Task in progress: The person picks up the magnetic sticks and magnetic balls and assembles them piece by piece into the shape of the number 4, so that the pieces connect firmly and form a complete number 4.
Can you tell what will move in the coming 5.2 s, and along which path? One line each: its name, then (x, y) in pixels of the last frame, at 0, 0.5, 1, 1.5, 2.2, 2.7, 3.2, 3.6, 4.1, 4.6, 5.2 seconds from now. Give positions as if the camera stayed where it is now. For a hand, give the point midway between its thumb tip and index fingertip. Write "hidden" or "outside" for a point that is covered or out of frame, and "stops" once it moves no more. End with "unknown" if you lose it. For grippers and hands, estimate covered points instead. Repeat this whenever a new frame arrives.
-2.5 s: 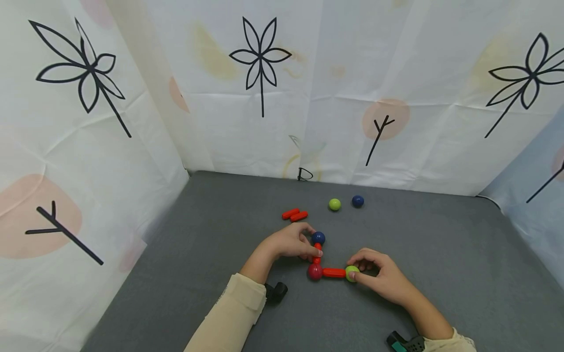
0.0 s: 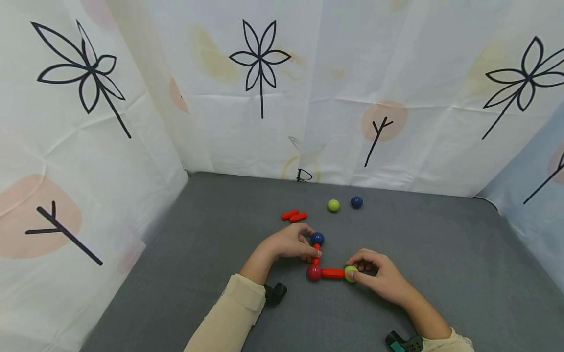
red magnetic stick: (289, 214) (289, 214) (289, 214) (289, 214) (289, 214) (289, 214) (290, 214) (292, 215) (290, 214) (309, 215) (327, 228)
left hand: (317, 247) (317, 247) (317, 248) (317, 247) (317, 242) (288, 212) (285, 219) (286, 220) (284, 219) (302, 220) (320, 231)

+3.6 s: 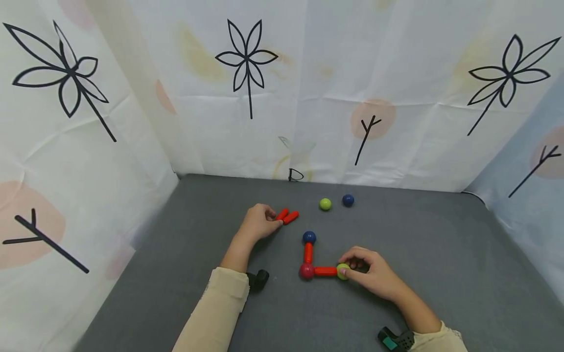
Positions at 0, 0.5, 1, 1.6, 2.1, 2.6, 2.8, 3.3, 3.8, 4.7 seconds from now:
red magnetic stick: (283, 215) (281, 214) (300, 214) (318, 227) (310, 224) (302, 219) (304, 221) (307, 223) (309, 225) (316, 222)
left hand: (277, 221) (276, 219) (293, 220) (311, 231) (306, 228) (297, 222) (298, 224) (300, 224) (303, 224) (311, 222)

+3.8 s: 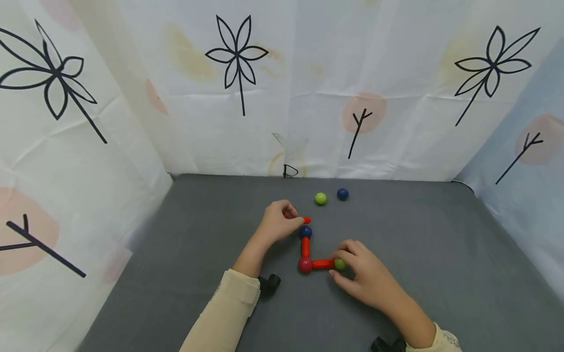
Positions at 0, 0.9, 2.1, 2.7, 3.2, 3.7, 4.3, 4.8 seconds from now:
magnetic stick and ball assembly: (305, 265) (303, 262) (317, 268) (319, 270) stops
red magnetic stick: (305, 220) (312, 216) (317, 220) (318, 224) (321, 229) (317, 230) stops
left hand: (299, 219) (307, 217) (313, 221) (314, 223) (315, 226) (311, 227) (312, 229) (306, 226)
right hand: (328, 270) (308, 275) (314, 274) stops

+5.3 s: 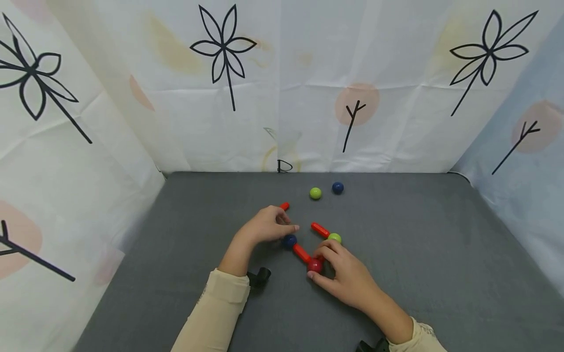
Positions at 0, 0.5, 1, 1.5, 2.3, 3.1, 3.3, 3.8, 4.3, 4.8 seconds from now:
magnetic stick and ball assembly: (315, 265) (311, 266) (301, 260) (293, 258) (328, 264) (326, 241) (325, 239) (323, 243) (315, 248) (311, 249)
red magnetic stick: (320, 230) (322, 231) (326, 232) (326, 237) (327, 239) stops
blue magnetic ball: (337, 188) (337, 188) (337, 188) (337, 188) (337, 188) (337, 188) (338, 187) (340, 190) (342, 198) (337, 222)
left hand: (293, 230) (294, 238) (295, 227) (296, 222) (324, 251) (330, 261) stops
right hand: (308, 270) (317, 258) (331, 245) (326, 252) (342, 220) (342, 186) (340, 186) (342, 190) (342, 196) (338, 221)

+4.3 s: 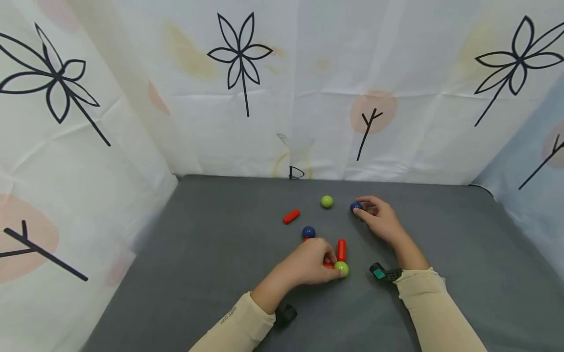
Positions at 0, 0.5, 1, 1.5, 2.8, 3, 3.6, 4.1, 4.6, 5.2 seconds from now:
blue magnetic ball: (356, 208) (350, 233) (350, 234) (345, 233) stops
left hand: (339, 274) (338, 274) (339, 274) (340, 274) (340, 272) (337, 262) (283, 210) (295, 223) (294, 224) (288, 224)
right hand: (355, 205) (350, 232) (350, 233) (345, 233) stops

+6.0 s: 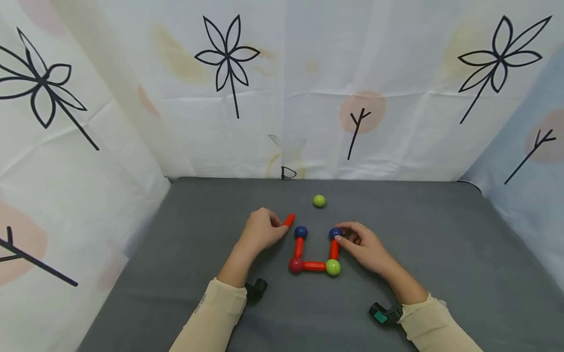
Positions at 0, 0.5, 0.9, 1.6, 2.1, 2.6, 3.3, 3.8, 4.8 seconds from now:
red magnetic stick: (289, 222) (307, 242) (328, 267) (328, 281) (329, 283) (333, 284) stops
left hand: (284, 230) (301, 254) (322, 279) (323, 297) (326, 302) (332, 305) (332, 304) (332, 305) (314, 210)

